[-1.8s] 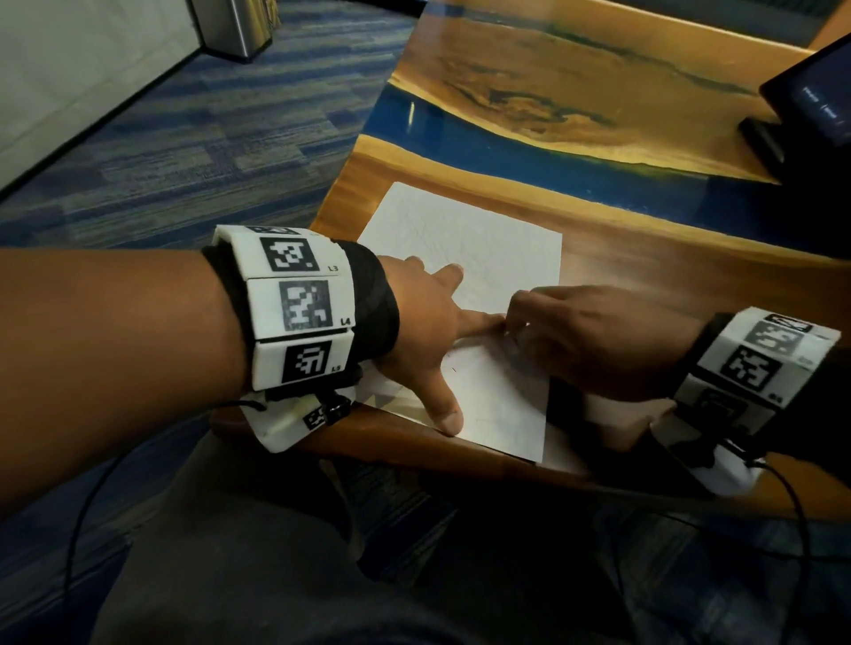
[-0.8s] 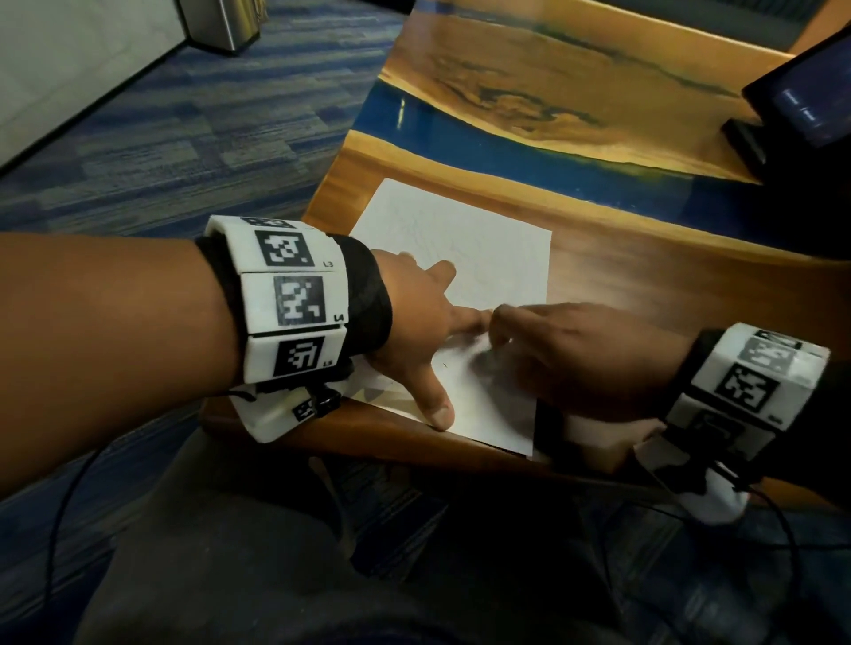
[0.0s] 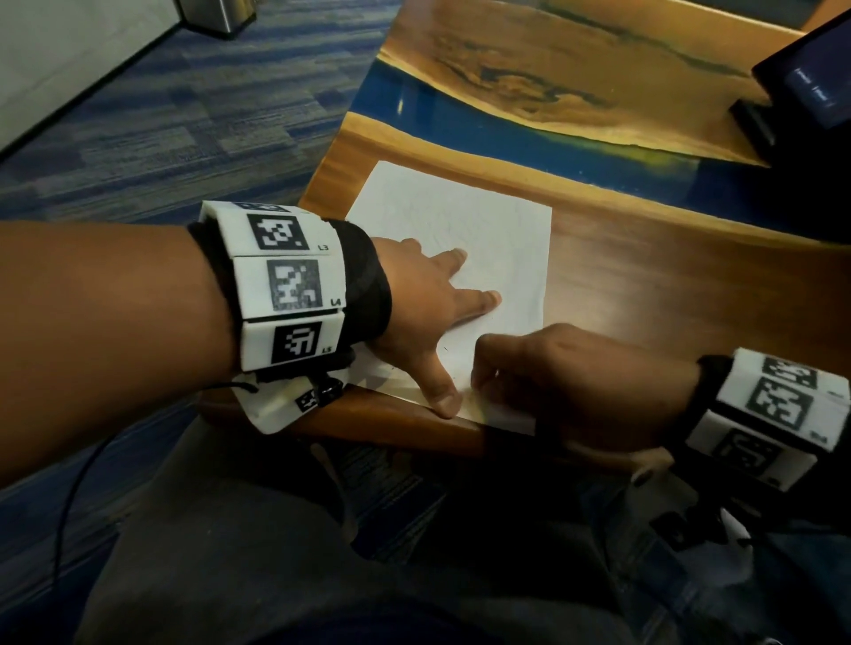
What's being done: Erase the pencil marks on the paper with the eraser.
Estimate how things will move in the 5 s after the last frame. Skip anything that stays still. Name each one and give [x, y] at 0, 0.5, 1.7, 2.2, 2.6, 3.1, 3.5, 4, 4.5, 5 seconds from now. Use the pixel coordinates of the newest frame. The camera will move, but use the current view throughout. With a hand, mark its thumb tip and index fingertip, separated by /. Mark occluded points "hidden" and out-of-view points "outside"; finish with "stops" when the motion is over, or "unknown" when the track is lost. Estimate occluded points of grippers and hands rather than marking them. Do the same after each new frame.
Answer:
white sheet of paper: [447, 289] [446, 287] [451, 290] [450, 289] [444, 290] [442, 291] [442, 292] [441, 291] [436, 283] [429, 281]
right hand: [491, 386]/[483, 386] [469, 346]/[467, 343] [490, 372]/[496, 371] [496, 340]/[499, 329] [486, 361]/[481, 338] [482, 409]/[466, 386] [490, 355]/[480, 348] [493, 369]/[484, 353] [499, 363]/[490, 352] [500, 359]/[491, 340]

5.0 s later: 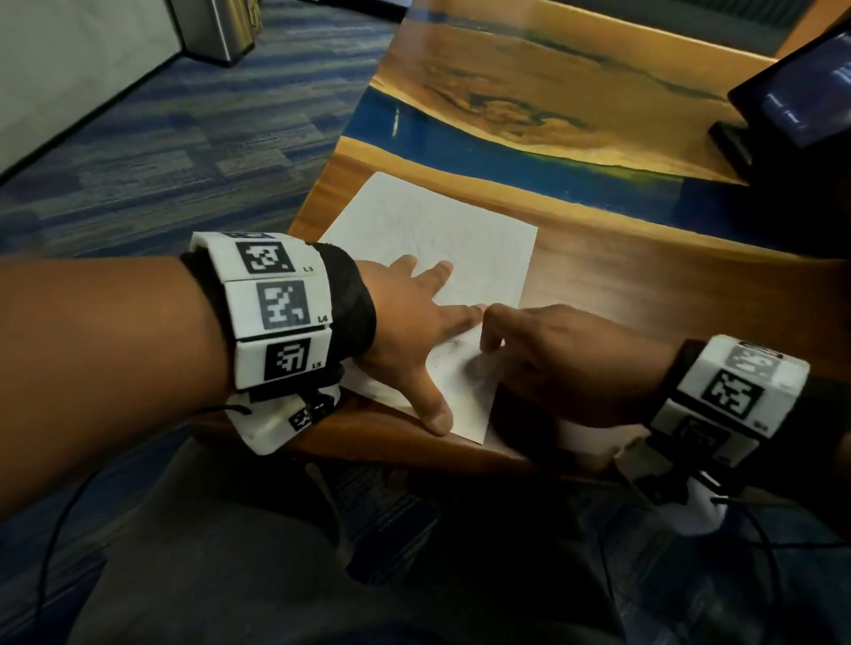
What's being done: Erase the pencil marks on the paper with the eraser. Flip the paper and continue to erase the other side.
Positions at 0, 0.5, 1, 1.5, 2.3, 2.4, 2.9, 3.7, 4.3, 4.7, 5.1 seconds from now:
white sheet of paper: [420, 298] [420, 298] [421, 298] [421, 294] [420, 318] [422, 321] [437, 327] [477, 346] stops
small white eraser: hidden hidden hidden hidden [510, 381] [543, 374] [605, 297] [393, 312] [370, 338] [390, 309] [372, 336]
left hand: [449, 430]/[484, 303] [448, 427]/[487, 301] [451, 426]/[487, 301] [446, 430]/[485, 301] [400, 396]/[421, 286] [354, 376]/[377, 269] [367, 387]/[386, 273] [369, 400]/[388, 276] [368, 397]/[394, 270] [364, 401]/[390, 274] [364, 404]/[393, 270]
right hand: [490, 374]/[481, 355] [483, 416]/[474, 387] [475, 415]/[461, 394] [482, 408]/[477, 387] [532, 386]/[521, 378] [547, 384]/[537, 373] [577, 273]/[551, 290] [394, 320]/[386, 292] [361, 348]/[354, 329] [391, 313]/[380, 282] [380, 351]/[363, 324]

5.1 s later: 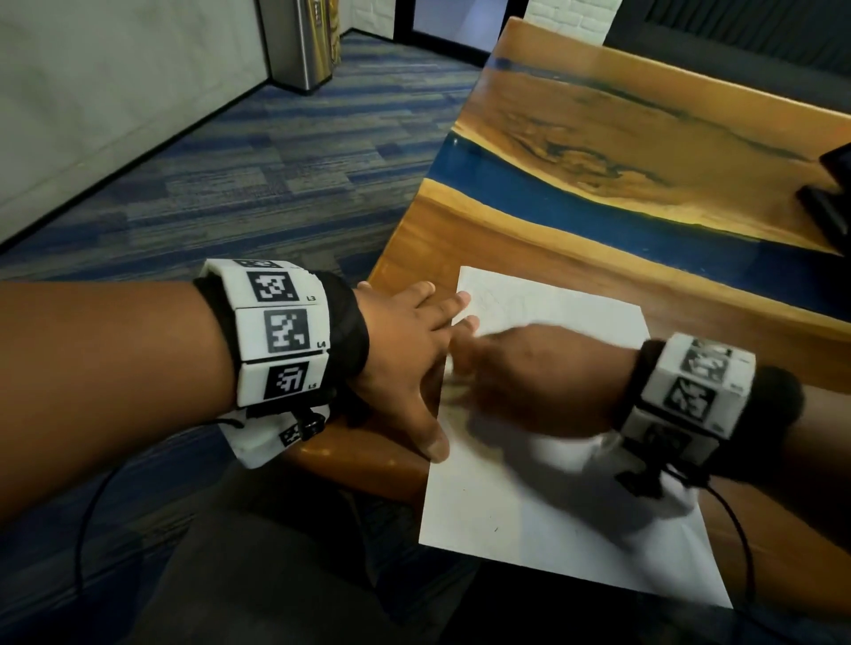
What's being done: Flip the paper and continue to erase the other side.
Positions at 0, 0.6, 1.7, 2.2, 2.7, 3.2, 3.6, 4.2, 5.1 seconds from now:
white sheet of paper: [560, 412] [560, 411] [559, 416] [554, 434] [554, 424] stops
small white eraser: [456, 386] hidden [500, 363] [491, 367] [482, 371] [489, 363] hidden hidden hidden
left hand: [442, 453]/[472, 317] [440, 456]/[483, 327] [432, 450]/[489, 329] [462, 457]/[494, 326] [475, 463]/[492, 330] [474, 461]/[491, 327] [475, 462]/[496, 332] [474, 461]/[495, 327] [478, 461]/[503, 331]
right hand: [463, 402]/[447, 372] [473, 409]/[449, 390] [510, 361]/[516, 350] [473, 432]/[457, 409] [482, 380]/[473, 357] [494, 365]/[480, 346] [482, 411]/[464, 393] [490, 435]/[479, 420] [473, 434]/[463, 406]

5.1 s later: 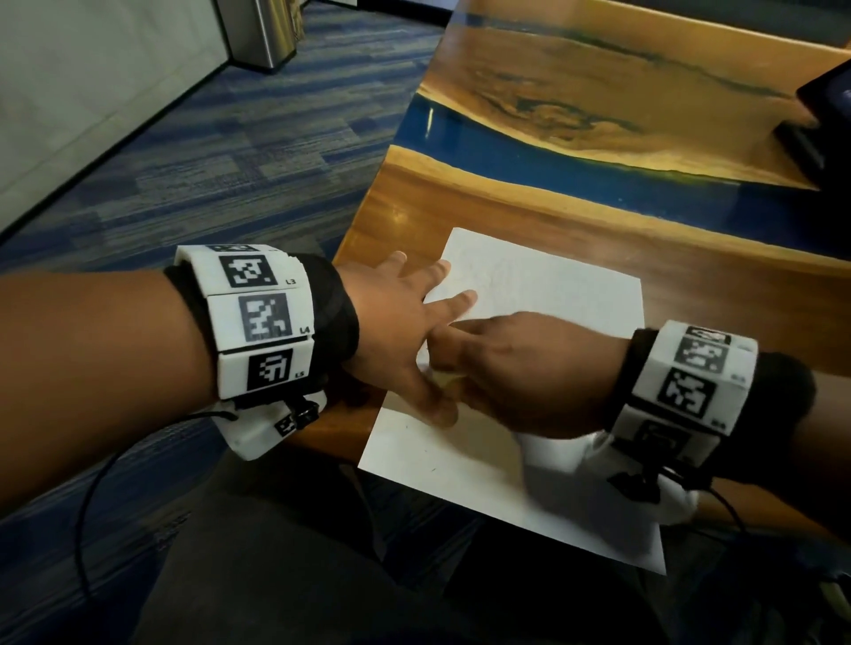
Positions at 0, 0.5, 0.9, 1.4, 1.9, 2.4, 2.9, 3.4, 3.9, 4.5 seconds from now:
white sheet of paper: [533, 375] [531, 377] [525, 380] [523, 382] [520, 383] [521, 384] [519, 384] [514, 382] [510, 387] [506, 388]
left hand: [455, 420]/[476, 293] [452, 422]/[477, 297] [458, 421]/[470, 301] [450, 422]/[480, 293] [449, 424]/[487, 301] stops
right hand: [448, 395]/[436, 368] [497, 344]/[493, 325] [481, 348]/[480, 318] [464, 395]/[452, 378] [472, 388]/[455, 367] [497, 345]/[484, 329] [488, 368]/[476, 354] [509, 347]/[503, 331] [488, 373]/[474, 355] [481, 385]/[465, 371]

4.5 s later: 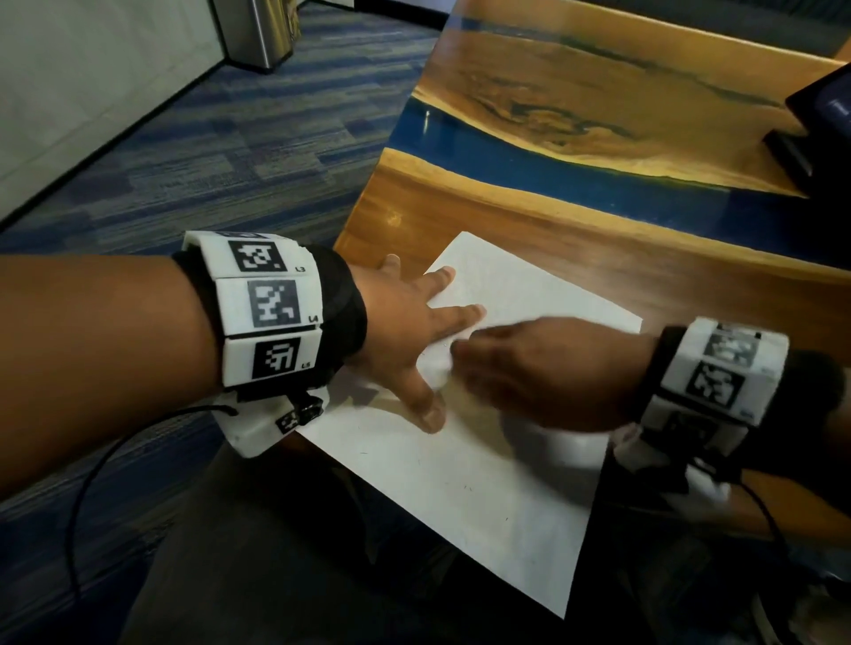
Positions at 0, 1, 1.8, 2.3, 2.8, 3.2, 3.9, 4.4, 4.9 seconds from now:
white sheet of paper: [497, 392] [495, 392] [496, 391] [481, 392] stops
left hand: [441, 424]/[482, 305] [440, 426]/[482, 307] [442, 424]/[487, 304] [419, 414]/[481, 309] [438, 436]/[474, 307] stops
right hand: [472, 390]/[456, 375] [480, 352]/[474, 331] [493, 363]/[474, 345] [486, 364]/[477, 336] [478, 358]/[460, 333] [483, 346]/[468, 329] [471, 405]/[447, 393] [494, 364]/[460, 348] [492, 367]/[465, 350]

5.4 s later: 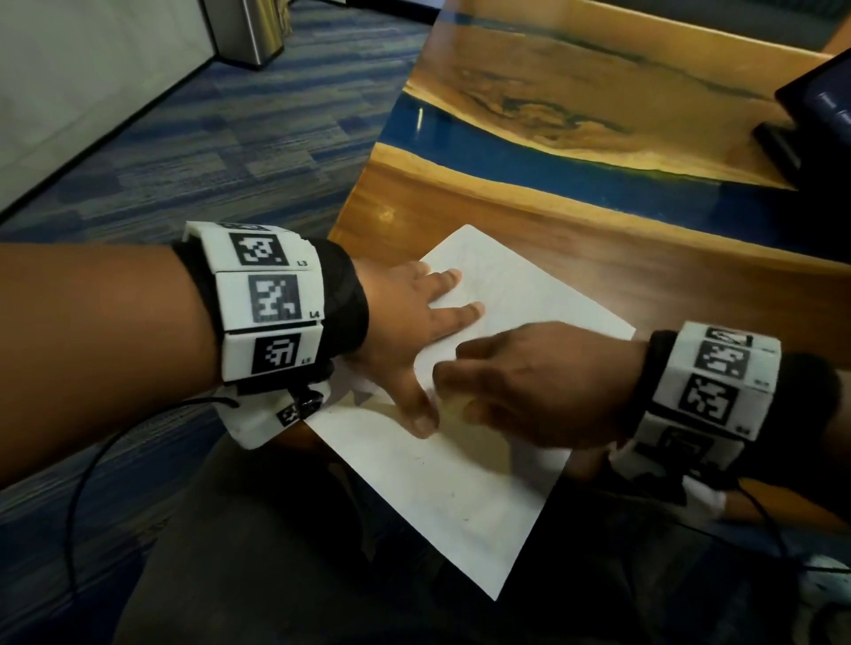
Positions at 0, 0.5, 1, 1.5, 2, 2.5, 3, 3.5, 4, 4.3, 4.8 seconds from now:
white sheet of paper: [472, 380] [467, 377] [459, 371] [459, 371] [459, 372] [458, 373] [456, 362] stops
left hand: [428, 426]/[478, 300] [423, 423]/[484, 310] [438, 431]/[474, 308] [437, 435]/[486, 309] [439, 437]/[486, 314] [438, 433]/[491, 307] [447, 440]/[482, 305] [446, 440]/[484, 299] [452, 440]/[503, 309] stops
right hand: [462, 416]/[437, 399] [508, 347]/[506, 328] [466, 374]/[449, 342] [483, 421]/[457, 403] [501, 364]/[465, 337] [488, 418]/[458, 401] [484, 368]/[472, 342] [477, 361]/[476, 344] [475, 416]/[446, 388] [477, 425]/[455, 404] [510, 355]/[499, 333]

